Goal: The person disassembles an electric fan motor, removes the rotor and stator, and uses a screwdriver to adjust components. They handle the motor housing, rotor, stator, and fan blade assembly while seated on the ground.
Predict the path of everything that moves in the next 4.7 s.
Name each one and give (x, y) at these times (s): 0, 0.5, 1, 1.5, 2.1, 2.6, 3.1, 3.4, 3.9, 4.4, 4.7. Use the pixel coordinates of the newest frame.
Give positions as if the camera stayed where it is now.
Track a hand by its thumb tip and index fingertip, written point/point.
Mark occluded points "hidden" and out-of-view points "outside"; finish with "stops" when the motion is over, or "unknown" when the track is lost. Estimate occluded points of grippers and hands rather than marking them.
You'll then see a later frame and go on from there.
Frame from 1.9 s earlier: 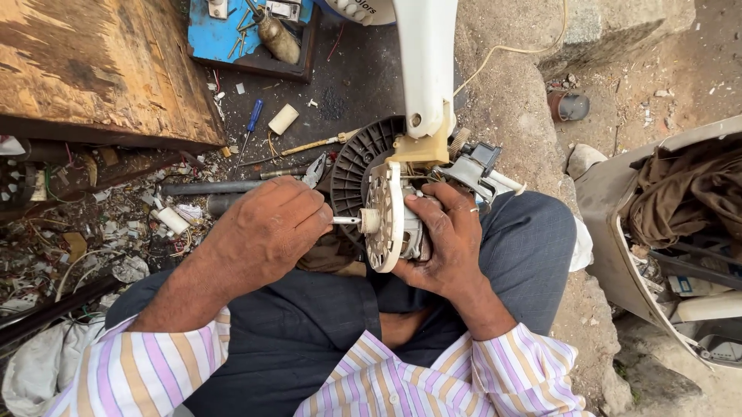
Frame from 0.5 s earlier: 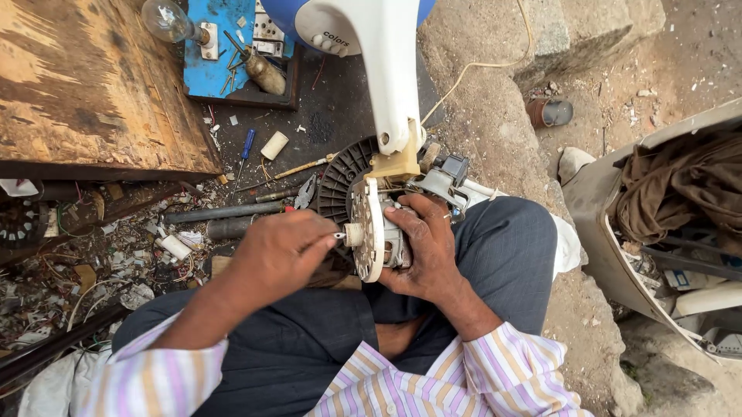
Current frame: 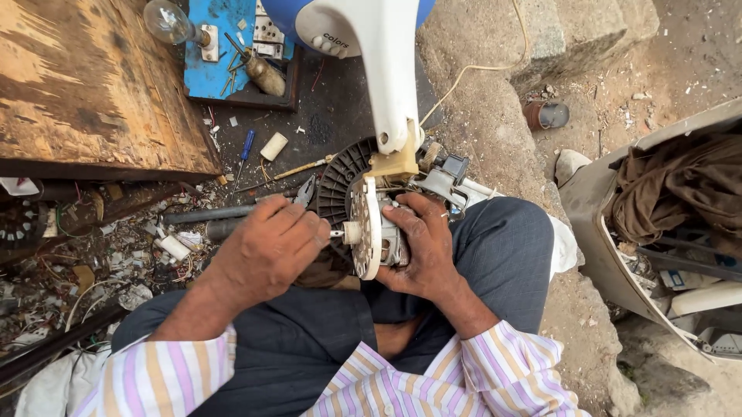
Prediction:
copper-wound stator: (402, 241) (406, 243) (400, 242) (403, 241) (411, 244) (418, 246) (417, 248) (418, 249) (418, 253) (425, 251) (427, 248)
metal rotor with shaft: (336, 234) (330, 235) (327, 237) (319, 237) hidden hidden hidden hidden hidden hidden (341, 219)
left hand: (318, 247)/(324, 232) (269, 257)/(266, 249) (296, 248)/(294, 223) (317, 251)/(310, 223) (363, 291)/(382, 183) (352, 292)/(389, 187) (350, 288)/(387, 179) (356, 290)/(388, 172) (358, 290)/(390, 175) (352, 290)/(383, 179) (361, 282)/(349, 162)
right hand: (363, 264)/(388, 212) (366, 266)/(396, 214) (363, 264)/(390, 215) (380, 277)/(403, 198) (391, 277)/(405, 201) (395, 276)/(418, 208) (395, 275)/(417, 211) (388, 268)/(414, 207) (392, 273)/(417, 213) (396, 271)/(422, 210) (395, 273)/(433, 208)

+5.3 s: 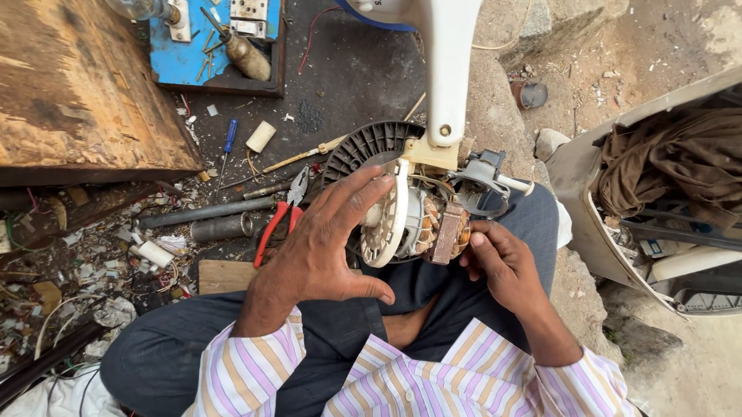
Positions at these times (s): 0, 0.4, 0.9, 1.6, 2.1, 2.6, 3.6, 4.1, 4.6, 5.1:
motor front housing with round white plate: (391, 215) (398, 226) (394, 223) (387, 217) (382, 214) (390, 211) (370, 216) (378, 220) (372, 216) (369, 218)
copper-wound stator: (446, 232) (445, 243) (450, 242) (443, 239) (437, 236) (446, 233) (424, 233) (421, 234) (412, 234) (411, 235)
left hand: (386, 301)/(381, 170) (382, 285)/(407, 163) (384, 278)/(407, 156) (375, 280)/(406, 157) (375, 274)/(383, 151) (388, 270)/(345, 165) (344, 231)/(344, 207) (362, 240)/(350, 208) (356, 237)/(351, 198) (390, 287)/(338, 203)
right hand: (475, 235)/(460, 229) (471, 234)/(458, 252) (487, 236)/(475, 258) (476, 231)/(461, 251) (472, 236)/(453, 242) (476, 248)/(483, 222) (401, 262)/(428, 196) (395, 261)/(424, 193) (381, 267)/(412, 192) (380, 271)/(414, 193)

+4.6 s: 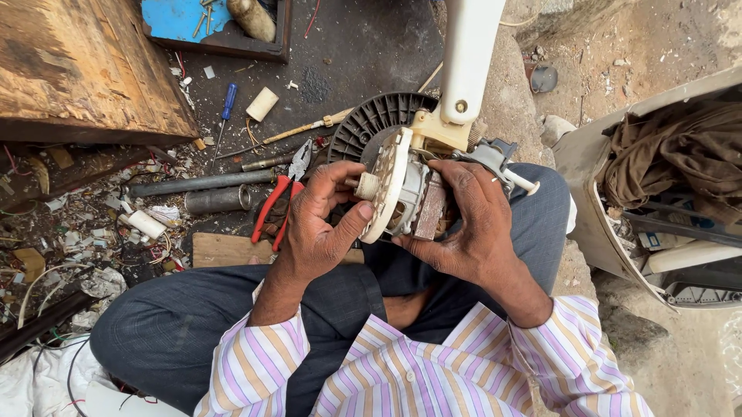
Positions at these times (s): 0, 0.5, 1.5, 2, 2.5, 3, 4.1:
motor front housing with round white plate: (388, 186) (390, 187) (401, 182) (381, 171) (341, 181) (339, 182) (359, 178)
copper-wound stator: (430, 208) (429, 210) (437, 206) (418, 196) (378, 170) (367, 169) (391, 174)
metal rotor with shaft: hidden hidden (458, 211) (447, 204) (410, 175) (369, 180) (415, 169)
left hand: (372, 208)/(365, 167) (406, 262)/(357, 169) (444, 221)/(397, 207) (431, 222)/(354, 173) (401, 217)/(321, 154) (375, 202)/(338, 155) (427, 218)/(343, 170)
right hand: (394, 242)/(434, 163) (392, 246)/(436, 164) (454, 227)/(466, 187) (438, 233)/(454, 177) (424, 207)/(420, 150) (383, 194)/(382, 148) (346, 244)/(377, 146)

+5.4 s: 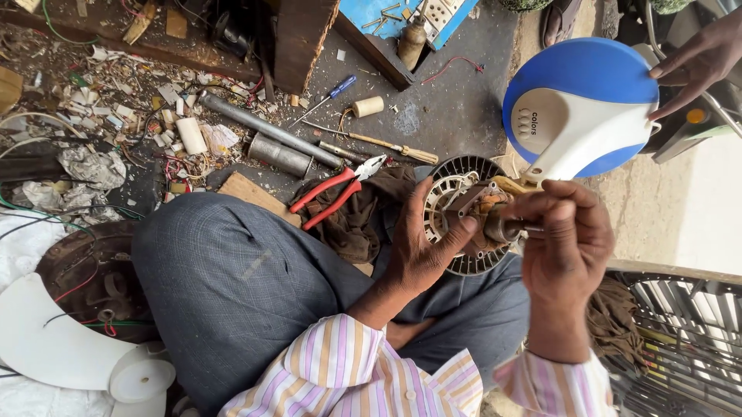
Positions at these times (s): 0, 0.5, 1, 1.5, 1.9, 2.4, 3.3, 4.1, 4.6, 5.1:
white and blue table fan stand: (580, 133) (580, 133) (580, 133) (580, 133) (580, 133) (577, 180) (567, 162) (554, 165) stops
motor front housing with round white plate: (446, 206) (463, 209) (474, 199) (466, 206) (479, 203) (497, 198) (528, 182) (516, 186) (522, 188) (523, 185)
copper-wound stator: (477, 215) (492, 218) (502, 202) (489, 214) (489, 218) (490, 225) (530, 209) (532, 213) (542, 213) (547, 211)
metal rotor with shaft: (501, 226) (526, 226) (529, 209) (527, 219) (510, 221) (492, 224) (523, 212) (526, 213) (536, 209) (541, 213)
left hand: (473, 228)/(428, 173) (502, 246)/(445, 187) (514, 228)/(460, 174) (495, 235)/(454, 178) (488, 243)/(510, 192) (492, 244)/(512, 182) (527, 228)/(520, 214) (531, 225)/(516, 214) (542, 226)/(531, 213) (550, 228)/(537, 214)
right hand: (564, 205)/(548, 191) (649, 186)/(580, 209) (589, 175)/(559, 196) (578, 200)/(549, 208) (489, 192)/(488, 203) (604, 198)/(567, 179) (584, 187)/(559, 150) (584, 187)/(555, 151) (588, 187)/(561, 153) (589, 185)/(563, 153)

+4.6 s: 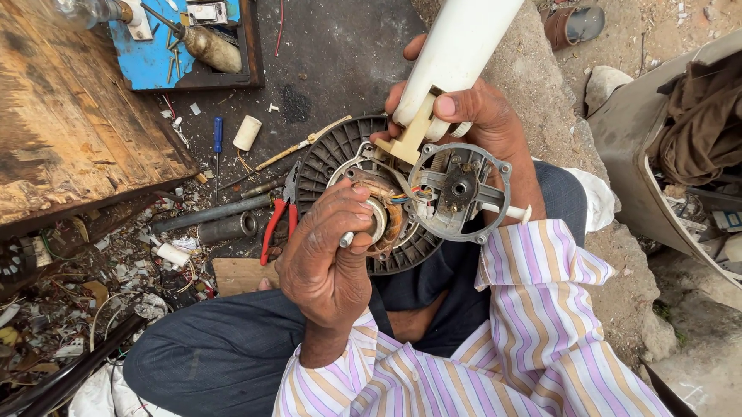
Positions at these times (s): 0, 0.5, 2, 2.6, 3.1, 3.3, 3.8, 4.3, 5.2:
white and blue table fan stand: (461, 41) (464, 43) (470, 28) (475, 30) (477, 25) (475, 13) (467, 10) (462, 24) outside
motor front housing with round white plate: (366, 180) (361, 177) (369, 182) (362, 190) (364, 189) (357, 194) (354, 193) (352, 192) (346, 189)
copper-wound stator: (384, 213) (384, 211) (380, 218) (370, 219) (366, 220) (363, 224) (358, 223) (353, 227) (362, 221)
metal rotor with shaft: (368, 220) (372, 223) (364, 227) (360, 229) (361, 230) (355, 231) (352, 229) (346, 231) (356, 225)
left hand: (381, 242)/(373, 222) (391, 239)/(379, 219) (399, 255)/(368, 187) (403, 248)/(327, 196) (403, 261)/(308, 197) (402, 253)/(333, 212) (400, 241)/(335, 201) (401, 245)/(320, 206) (404, 241)/(351, 196)
right hand: (445, 106)/(415, 55) (439, 105)/(415, 54) (433, 103)/(405, 56) (433, 112)/(403, 62) (435, 113)/(408, 63) (429, 111)/(404, 64) (424, 114)/(401, 70) stops

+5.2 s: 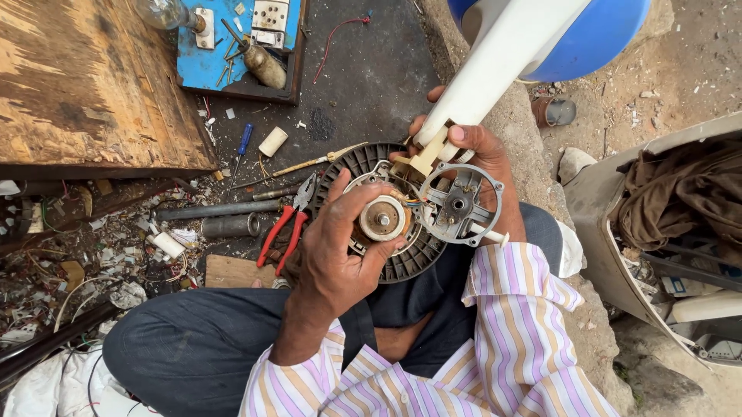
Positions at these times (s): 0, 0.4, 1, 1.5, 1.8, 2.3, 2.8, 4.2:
white and blue table fan stand: (516, 41) (509, 41) (497, 72) (523, 28) (511, 51) (465, 91) (447, 99) (456, 22)
motor front housing with round white plate: (377, 188) (369, 191) (373, 197) (381, 184) (392, 230) (397, 231) (394, 221) (348, 197)
copper-wound stator: (387, 215) (389, 217) (379, 223) (384, 210) (380, 213) (379, 210) (378, 207) (366, 216)
metal rotor with shaft: (381, 218) (386, 219) (386, 217) (383, 208) (368, 212) hidden hidden (271, 173)
left hand: (417, 241)/(386, 189) (412, 246)/(389, 194) (427, 236)/(366, 199) (412, 236)/(374, 174) (404, 261)/(418, 179) (371, 214)/(368, 183) (335, 194)/(334, 176) (321, 178)/(314, 158)
right hand: (454, 133)/(435, 99) (451, 135)/(434, 98) (453, 139)/(433, 102) (452, 131)/(432, 94) (457, 134)/(434, 97) (447, 132)/(424, 87) (445, 127)/(413, 104) (440, 135)/(416, 103)

